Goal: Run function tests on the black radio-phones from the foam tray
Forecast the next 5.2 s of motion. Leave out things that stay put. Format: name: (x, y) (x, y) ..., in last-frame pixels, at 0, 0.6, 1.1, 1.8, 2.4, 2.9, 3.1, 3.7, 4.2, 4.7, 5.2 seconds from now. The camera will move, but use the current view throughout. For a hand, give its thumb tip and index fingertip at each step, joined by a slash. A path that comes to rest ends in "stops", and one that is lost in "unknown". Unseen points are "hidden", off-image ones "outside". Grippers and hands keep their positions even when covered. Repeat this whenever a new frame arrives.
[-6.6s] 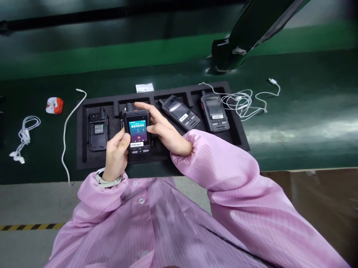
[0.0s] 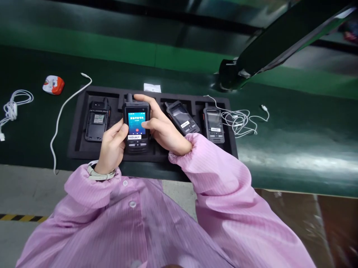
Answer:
black radio-phone: (137, 127) (138, 126) (139, 126) (139, 126) (138, 127) (131, 122) (131, 123) (132, 122) (135, 123) stops
left hand: (130, 123)/(135, 118) (132, 123)/(136, 116) (131, 124)/(136, 116) (131, 123)/(136, 116) (130, 123)/(136, 114) (122, 122)/(128, 112) (120, 127)/(125, 112) (121, 123)/(129, 118) (126, 123)/(133, 118) stops
right hand: (142, 126)/(135, 98) (144, 130)/(137, 101) (136, 132)/(137, 99) (143, 123)/(137, 101) (142, 125)/(137, 97) (136, 135)/(127, 106) (134, 137)/(126, 111) (135, 136)/(129, 111) (135, 127)/(129, 113) stops

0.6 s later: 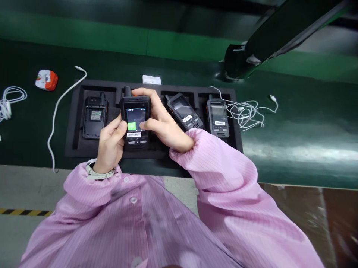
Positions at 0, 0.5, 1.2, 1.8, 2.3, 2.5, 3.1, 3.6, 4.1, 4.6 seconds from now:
black radio-phone: (136, 122) (136, 122) (137, 122) (136, 124) (128, 118) (128, 119) (129, 118) (132, 119) stops
left hand: (128, 119)/(133, 111) (128, 120)/(133, 112) (128, 120)/(133, 111) (126, 120)/(133, 109) (118, 118)/(125, 107) (117, 124)/(122, 108) (117, 120)/(126, 114) (122, 119)/(130, 114) (122, 120)/(132, 113) (122, 120)/(132, 112)
right hand: (142, 126)/(134, 95) (133, 129)/(133, 92) (141, 119)/(134, 95) (140, 121)/(133, 90) (133, 131)/(123, 101) (132, 134)/(123, 106) (132, 133)/(126, 106) (132, 124)/(126, 108) stops

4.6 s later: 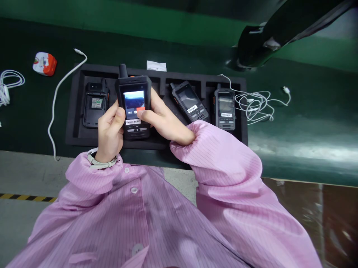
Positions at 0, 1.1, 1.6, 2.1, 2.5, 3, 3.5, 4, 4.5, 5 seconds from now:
left hand: (123, 106)/(133, 98) (123, 106)/(133, 99) (125, 107)/(133, 99) (123, 107)/(132, 98) (123, 107)/(133, 98) (122, 107)/(132, 98) (123, 107)/(132, 99) (123, 107)/(133, 99) (122, 109)/(132, 101) (119, 121)/(132, 103)
right hand: (136, 113)/(129, 96) (136, 116)/(129, 96) (129, 116)/(129, 94) (140, 108)/(128, 94) (137, 113)/(127, 92) (138, 110)/(127, 93) (138, 113)/(127, 92) (136, 114)/(128, 91) (133, 116)/(128, 90) (133, 125)/(131, 91)

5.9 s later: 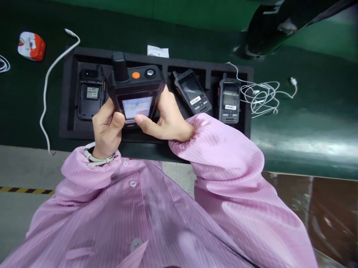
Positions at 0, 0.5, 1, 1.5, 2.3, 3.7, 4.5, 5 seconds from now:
black radio-phone: (137, 97) (137, 97) (132, 95) (162, 95) (137, 96) (137, 98) stops
left hand: (117, 116)/(129, 96) (115, 117)/(127, 97) (115, 106)/(124, 85) (147, 123)/(152, 92) (126, 98)/(133, 80) (124, 95)/(133, 83) stops
right hand: (130, 121)/(126, 85) (132, 124)/(127, 85) (128, 116)/(126, 76) (148, 152)/(127, 62) (129, 101)/(136, 66) (140, 88)/(129, 74) (142, 82)/(128, 74) (143, 80)/(131, 75)

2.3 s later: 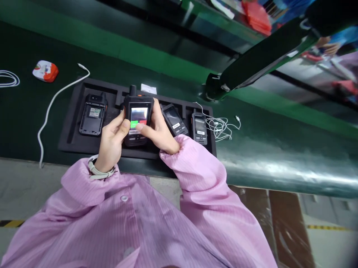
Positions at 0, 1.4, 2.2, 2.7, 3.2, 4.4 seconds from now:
black radio-phone: (138, 120) (137, 121) (137, 121) (137, 122) (129, 116) (133, 117)
left hand: (131, 120)/(136, 108) (129, 118)/(135, 110) (129, 118)/(134, 110) (128, 119)/(134, 110) (121, 114)/(128, 108) (121, 116)/(129, 112)
right hand: (135, 123)/(138, 99) (141, 114)/(132, 103) (143, 111)/(132, 103) (144, 110)/(134, 105) (138, 116)/(130, 104) (143, 108)/(131, 105)

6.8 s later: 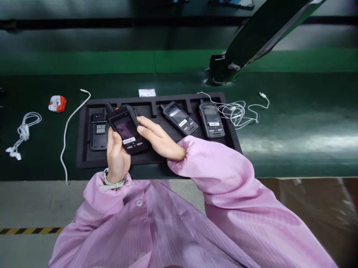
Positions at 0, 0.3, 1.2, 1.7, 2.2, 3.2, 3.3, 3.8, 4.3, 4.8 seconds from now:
black radio-phone: (127, 130) (130, 129) (126, 130) (120, 137) (119, 132) (124, 132) stops
left hand: (115, 128)/(121, 118) (122, 131)/(125, 119) (126, 127)/(128, 120) (119, 133)/(130, 122) (126, 134)/(122, 120) (120, 130)/(122, 124) stops
right hand: (136, 127)/(125, 123) (138, 121)/(126, 121) (124, 161)/(124, 116) (124, 170)/(120, 121) (129, 155)/(120, 118) (132, 142)/(127, 117) stops

